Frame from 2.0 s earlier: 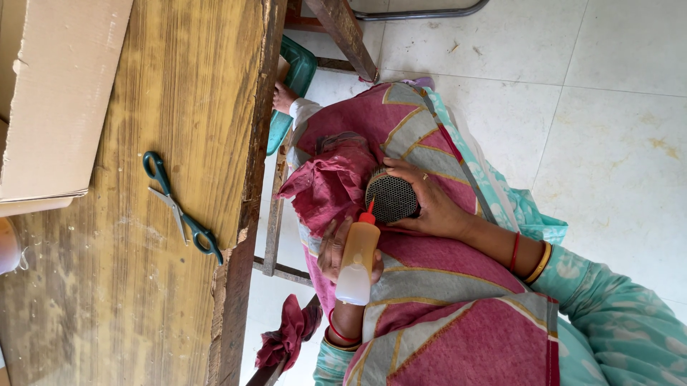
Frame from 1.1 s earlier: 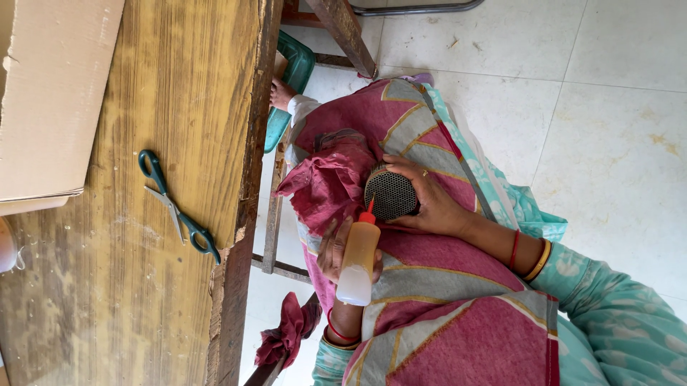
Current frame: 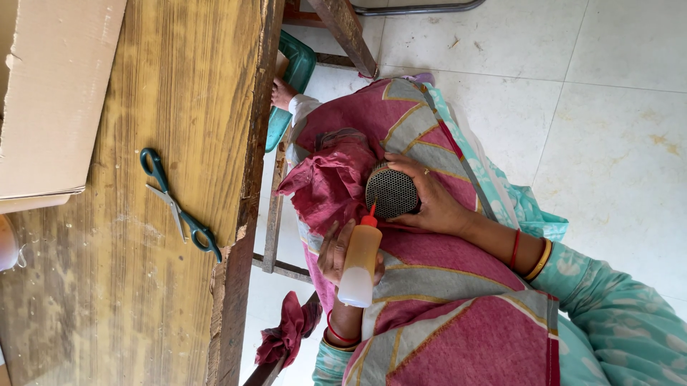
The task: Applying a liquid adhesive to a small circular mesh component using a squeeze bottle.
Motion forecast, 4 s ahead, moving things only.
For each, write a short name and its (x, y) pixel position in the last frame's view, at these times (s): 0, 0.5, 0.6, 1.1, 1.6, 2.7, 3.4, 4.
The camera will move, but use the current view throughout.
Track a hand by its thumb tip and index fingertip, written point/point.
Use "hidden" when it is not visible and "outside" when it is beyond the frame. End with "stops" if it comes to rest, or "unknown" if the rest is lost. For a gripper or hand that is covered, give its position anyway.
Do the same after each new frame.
left hand: (378, 250)/(361, 231) (380, 256)/(361, 234) (381, 255)/(359, 233) (380, 254)/(356, 232) (381, 258)/(357, 234) (379, 259)/(353, 234) (380, 260)/(355, 235) (381, 265)/(355, 237)

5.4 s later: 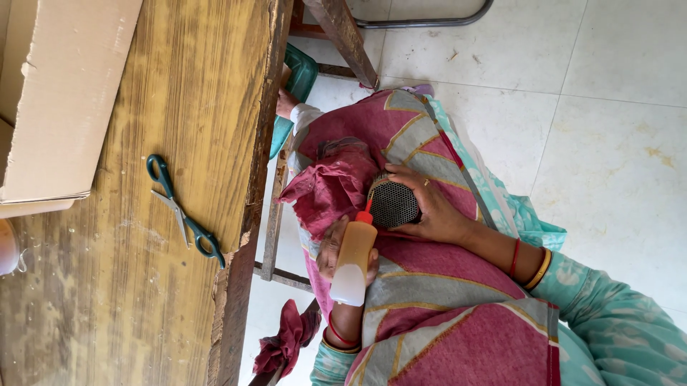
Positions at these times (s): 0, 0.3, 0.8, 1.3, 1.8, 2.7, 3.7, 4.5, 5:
left hand: (375, 244)/(344, 219) (379, 243)/(348, 219) (381, 245)/(351, 221) (382, 244)/(351, 220) (381, 247)/(353, 223) (382, 245)/(357, 224) (381, 249)/(357, 228) (381, 246)/(350, 221) (381, 246)/(351, 223)

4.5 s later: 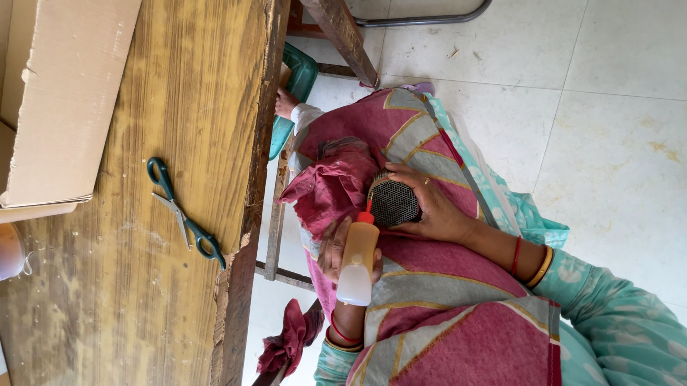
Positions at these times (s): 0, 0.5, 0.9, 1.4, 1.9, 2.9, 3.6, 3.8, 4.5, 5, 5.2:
left hand: (379, 246)/(348, 222) (379, 246)/(349, 223) (380, 247)/(351, 223) (379, 247)/(352, 225) (378, 247)/(353, 226) (379, 250)/(355, 228) (379, 251)/(355, 231) (379, 248)/(356, 228) (380, 258)/(361, 237) stops

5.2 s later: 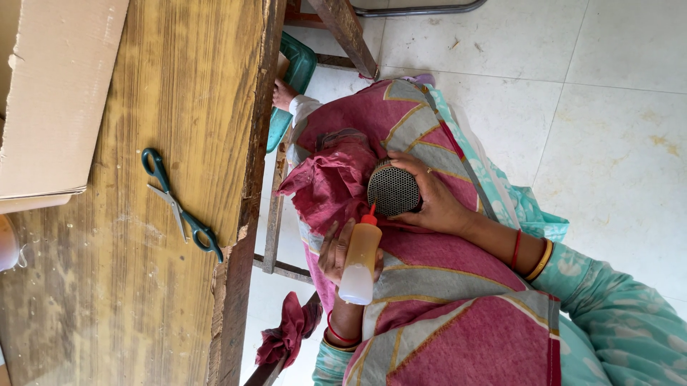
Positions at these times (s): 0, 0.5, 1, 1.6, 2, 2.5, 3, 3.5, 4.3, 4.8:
left hand: (378, 246)/(360, 229) (379, 251)/(361, 234) (380, 254)/(362, 235) (382, 253)/(361, 234) (381, 255)/(361, 234) (384, 253)/(358, 233) (381, 257)/(357, 235) (381, 256)/(359, 236) (383, 256)/(358, 235) (384, 261)/(357, 239)

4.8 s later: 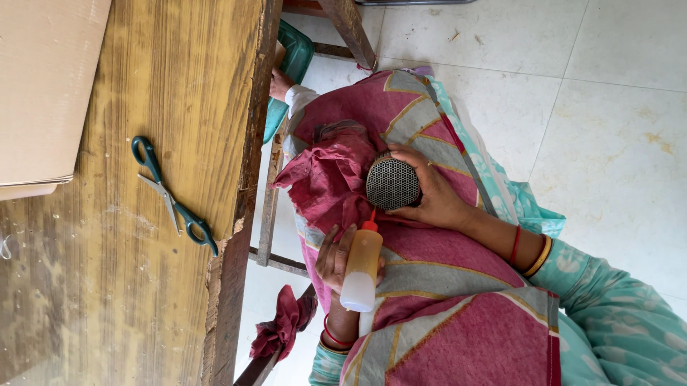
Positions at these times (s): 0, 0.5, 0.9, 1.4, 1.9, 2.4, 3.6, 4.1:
squeeze bottle of amber glue with red nozzle: (362, 267) (335, 263) (319, 262) (277, 260) (279, 252) (294, 216) (279, 263) (277, 271)
round mesh-like bundle of small tubes: (393, 182) (391, 188) (366, 215) (203, 234) (40, 206) (40, 206) (40, 206) (119, 242)
crumpled maroon rag: (325, 176) (325, 176) (325, 176) (325, 176) (325, 176) (331, 178) (349, 264) (349, 264)
left hand: (382, 257)/(355, 234) (353, 256)/(334, 227) (332, 259)/(321, 233) (265, 263)/(300, 241) (267, 254)/(301, 235) (285, 219)/(304, 194) (273, 267)/(304, 237) (273, 282)/(294, 235)
right hand: (388, 215)/(394, 154) (388, 218)/(394, 152) (375, 225)/(376, 160) (288, 194)/(276, 81) (307, 163)/(300, 121) (362, 174)/(357, 167) (334, 191)/(329, 173) (223, 210)/(149, 106)

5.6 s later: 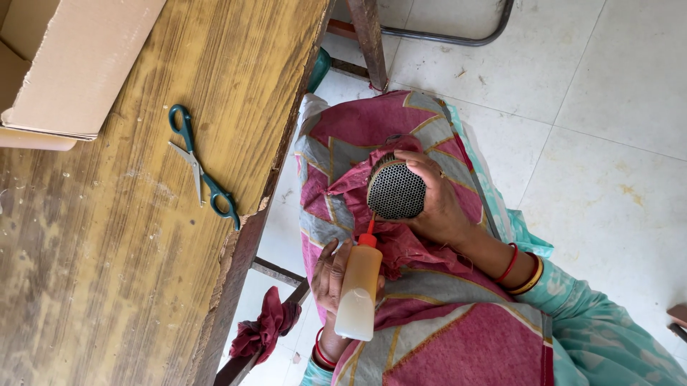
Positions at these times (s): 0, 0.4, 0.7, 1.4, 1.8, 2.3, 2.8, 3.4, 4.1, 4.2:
squeeze bottle of amber glue with red nozzle: (359, 287) (352, 297) (308, 290) (346, 257) (351, 252) (355, 255) (358, 256) stops
round mesh-like bundle of small tubes: (396, 190) (407, 183) (431, 193) (392, 192) (392, 190) (396, 189) stops
left hand: (381, 270)/(346, 243) (376, 291)/(355, 251) (318, 288)/(300, 256) (368, 246)/(338, 220) (372, 240)/(344, 217) (378, 242)/(351, 219) (381, 244)/(354, 221) (380, 243)/(356, 222) (381, 246)/(358, 224) (382, 246)/(361, 226)
right hand: (380, 216)/(410, 164) (387, 213)/(418, 158) (402, 244)/(465, 144) (386, 228)/(390, 173) (388, 227)/(391, 174) stops

